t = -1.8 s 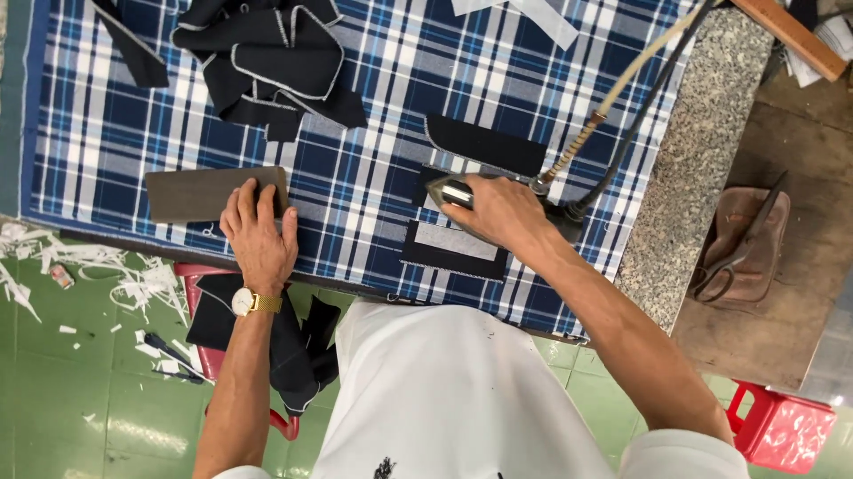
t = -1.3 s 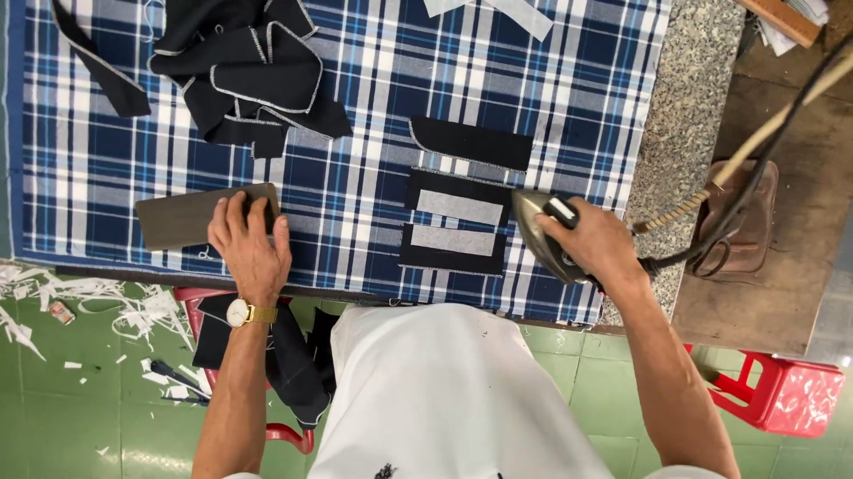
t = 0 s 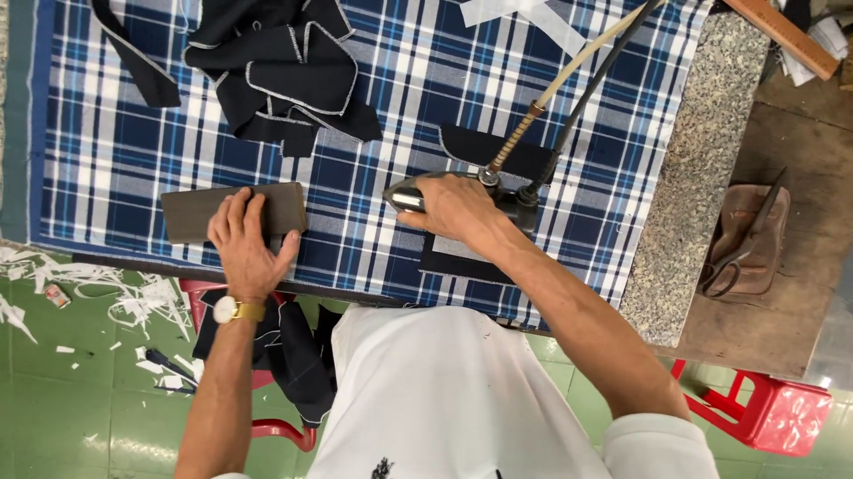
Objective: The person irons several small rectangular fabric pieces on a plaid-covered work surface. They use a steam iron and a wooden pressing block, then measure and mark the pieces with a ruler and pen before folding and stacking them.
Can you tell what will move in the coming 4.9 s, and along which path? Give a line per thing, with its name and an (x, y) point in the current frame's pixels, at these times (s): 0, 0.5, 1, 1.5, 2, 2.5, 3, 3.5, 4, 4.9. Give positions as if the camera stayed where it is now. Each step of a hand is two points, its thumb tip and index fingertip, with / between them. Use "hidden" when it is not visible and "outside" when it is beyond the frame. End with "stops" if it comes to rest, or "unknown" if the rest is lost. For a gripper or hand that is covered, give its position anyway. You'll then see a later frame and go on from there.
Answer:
steam iron: (460, 204) (530, 226) (579, 259) (606, 274) (593, 266) (472, 213) (477, 213) (566, 245) (604, 261) (509, 162)
wooden pressing block: (233, 213) (244, 211) (424, 219) (487, 215) (331, 188) (321, 191) (317, 191) (429, 210) (442, 221) (347, 205)
left hand: (296, 227)/(261, 197) (251, 247)/(242, 178) (423, 251)/(440, 197) (480, 240)/(511, 197) (343, 218)/(332, 163) (340, 217)/(317, 162) (338, 219)/(318, 164) (439, 236)/(449, 205) (447, 248)/(470, 217) (367, 233)/(360, 196)
right hand: (398, 215)/(415, 199) (474, 236)/(490, 229) (546, 247)/(563, 249) (587, 259)/(603, 260) (577, 260)/(593, 251) (408, 216)/(427, 190) (418, 221)/(435, 207) (519, 241)/(532, 240) (591, 241)/(608, 247) (447, 145)/(469, 142)

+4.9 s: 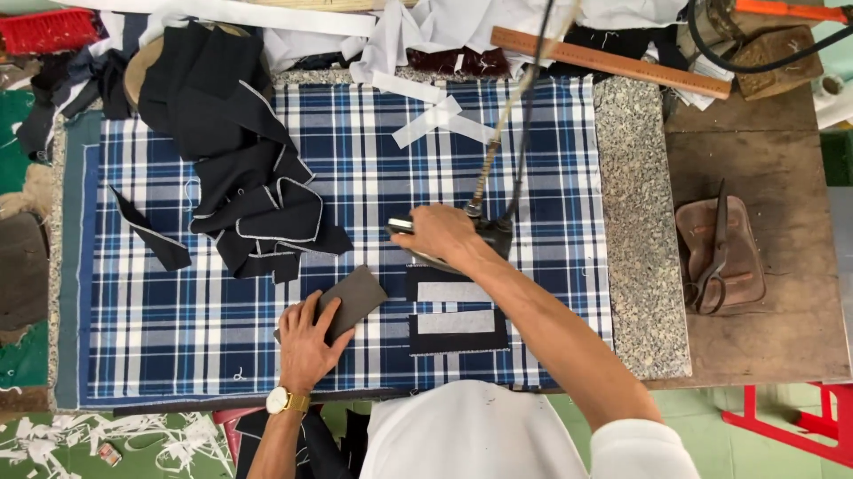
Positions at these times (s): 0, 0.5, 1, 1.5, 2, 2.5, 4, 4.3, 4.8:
steam iron: (453, 241) (555, 263) (582, 271) (585, 258) (592, 227) (602, 213) stops
wooden pressing block: (333, 309) (315, 310) stops
long white interfacing strip: (408, 88) (408, 88) (408, 88) (410, 96) (337, 104) (424, 301) (477, 238) stops
left hand: (352, 329)/(338, 299) (345, 283)/(338, 273) (397, 160)/(391, 150) (376, 96)/(385, 80) (348, 141)/(342, 144) (438, 287)/(444, 291) (489, 271)/(479, 240) stops
right hand: (393, 242)/(415, 233) (521, 246)/(547, 260) (558, 246)/(583, 262) (561, 227)/(586, 245) (569, 201)/(592, 216) (495, 273)/(475, 265) (512, 241)/(506, 247) (527, 256)/(522, 260) (680, 302)/(693, 289)

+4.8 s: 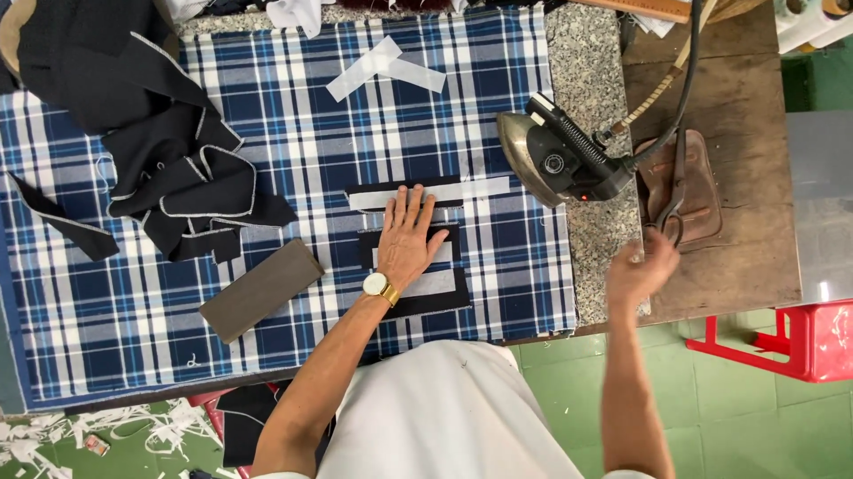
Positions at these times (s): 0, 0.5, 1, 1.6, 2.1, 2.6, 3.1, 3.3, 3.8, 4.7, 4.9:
large tailor's scissors: (674, 194) (673, 191) (673, 197) (689, 223) (573, 305) (424, 266) (420, 260) (415, 259) (407, 256) (478, 280) (476, 274)
left hand: (449, 231)/(434, 196) (454, 234)/(441, 196) (454, 233)/(439, 193) (455, 233)/(440, 193) (457, 239)/(440, 198) (397, 298)/(387, 283) (394, 295)/(384, 284) (395, 295)/(384, 285) (395, 296)/(384, 285) (424, 220)/(415, 196) (424, 221)/(417, 195)
right hand: (637, 242)/(649, 228) (650, 238)/(663, 223) (663, 241)/(670, 221) (688, 252)/(705, 229) (603, 353)/(568, 316) (446, 284)/(437, 279) (444, 280)/(439, 268) (437, 282)/(438, 266) (430, 280)/(431, 261) (492, 305)/(480, 329) (483, 298)/(481, 328)

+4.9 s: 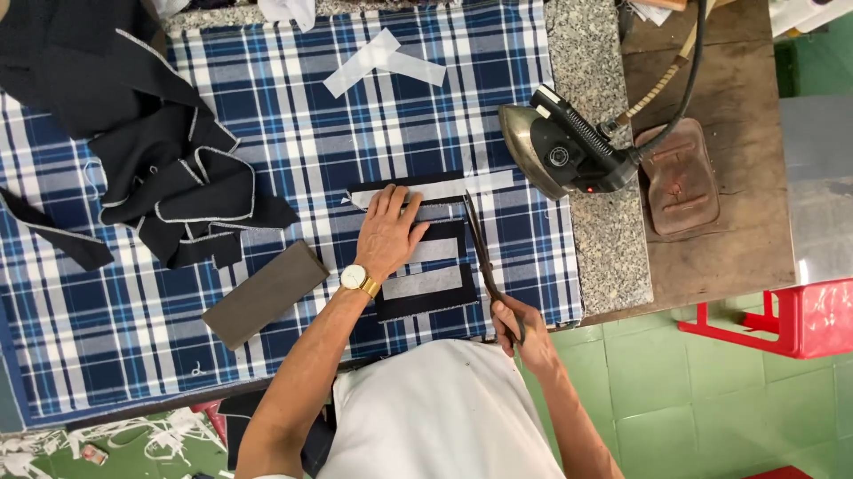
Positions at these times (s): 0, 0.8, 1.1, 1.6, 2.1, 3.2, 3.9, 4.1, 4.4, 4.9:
long white interfacing strip: (432, 190) (415, 191) (413, 194) (416, 194) (416, 194) (416, 194) (408, 191) (406, 190) (410, 189) (420, 188)
large tailor's scissors: (488, 275) (493, 261) (544, 312) (662, 300) (683, 197) (668, 189) stops
short white interfacing offcut: hidden (496, 181) (496, 181) (447, 117) (391, 44) hidden hidden hidden hidden hidden
left hand: (428, 221)/(421, 195) (430, 222)/(421, 193) (450, 210)/(440, 194) (488, 180)/(491, 184) (400, 69)/(399, 75) (396, 226)/(380, 203) (351, 199)/(333, 179) (345, 202)/(323, 182) (370, 206)/(360, 184) (386, 193)/(387, 184)
right hand: (493, 298)/(492, 328) (482, 291)/(482, 282) (537, 349)/(530, 322) (636, 333)/(637, 315) (662, 233)/(677, 210) (444, 227)/(442, 206) (446, 204)/(438, 185) (444, 203)/(433, 184) (509, 154)/(515, 119) (553, 131)/(572, 95)

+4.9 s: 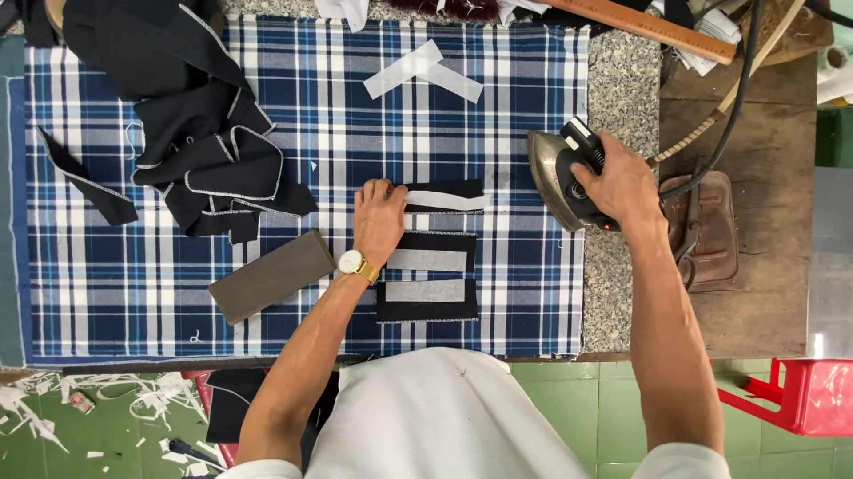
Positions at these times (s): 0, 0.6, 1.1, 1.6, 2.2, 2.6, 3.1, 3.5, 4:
steam iron: (581, 180) (578, 178) (581, 181) (552, 195) (419, 188) (440, 199) (529, 216) (572, 216) (569, 216)
long white interfacing strip: (437, 200) (404, 159) (380, 166) (380, 166) (380, 166) (380, 163) (392, 171) (471, 185) (433, 205)
left hand: (403, 200)/(405, 191) (397, 185)/(389, 167) (480, 256)/(476, 217) (344, 240)/(329, 222) (321, 180)/(311, 165) (345, 183)/(335, 167) (359, 185)/(355, 182) (447, 198)/(452, 193) (395, 206)/(395, 202)
right hand: (576, 166)/(601, 134) (569, 154)/(591, 136) (567, 156)/(590, 144) (520, 189)/(541, 168) (359, 201)/(375, 183) (391, 204)/(412, 192) (497, 211)/(519, 207) (541, 189)/(568, 192) (545, 189)/(569, 187)

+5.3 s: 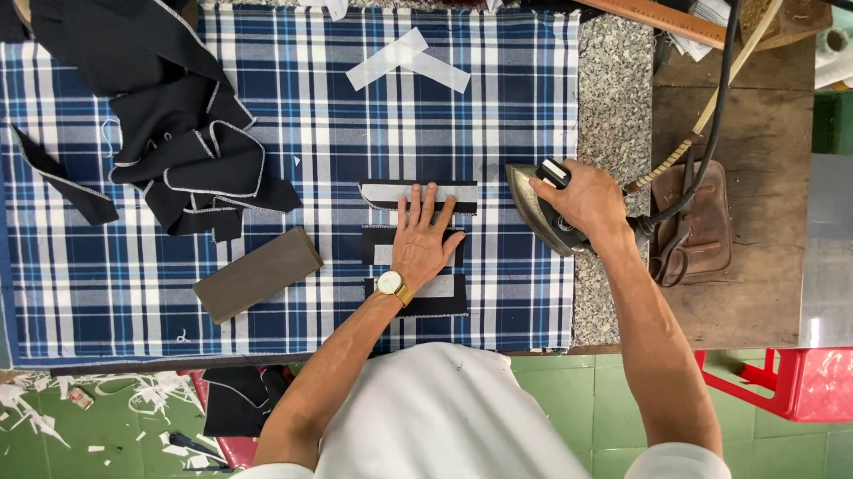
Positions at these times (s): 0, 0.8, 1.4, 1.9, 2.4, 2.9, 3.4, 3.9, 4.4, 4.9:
left hand: (465, 232)/(453, 196) (389, 247)/(362, 215) (388, 225)/(368, 192) (390, 226)/(369, 192) (408, 229)/(387, 195) (396, 228)/(372, 194) (393, 227)/(371, 193) (393, 227)/(371, 192) (394, 229)/(370, 194) (399, 231)/(379, 195)
right hand: (532, 181)/(557, 179) (528, 184)/(558, 179) (528, 185)/(558, 178) (529, 186)/(558, 178) (528, 186)/(559, 176) (529, 184)/(559, 177) (530, 184)/(560, 177) (527, 186)/(557, 177) (524, 192)/(550, 181) (510, 199)/(534, 195)

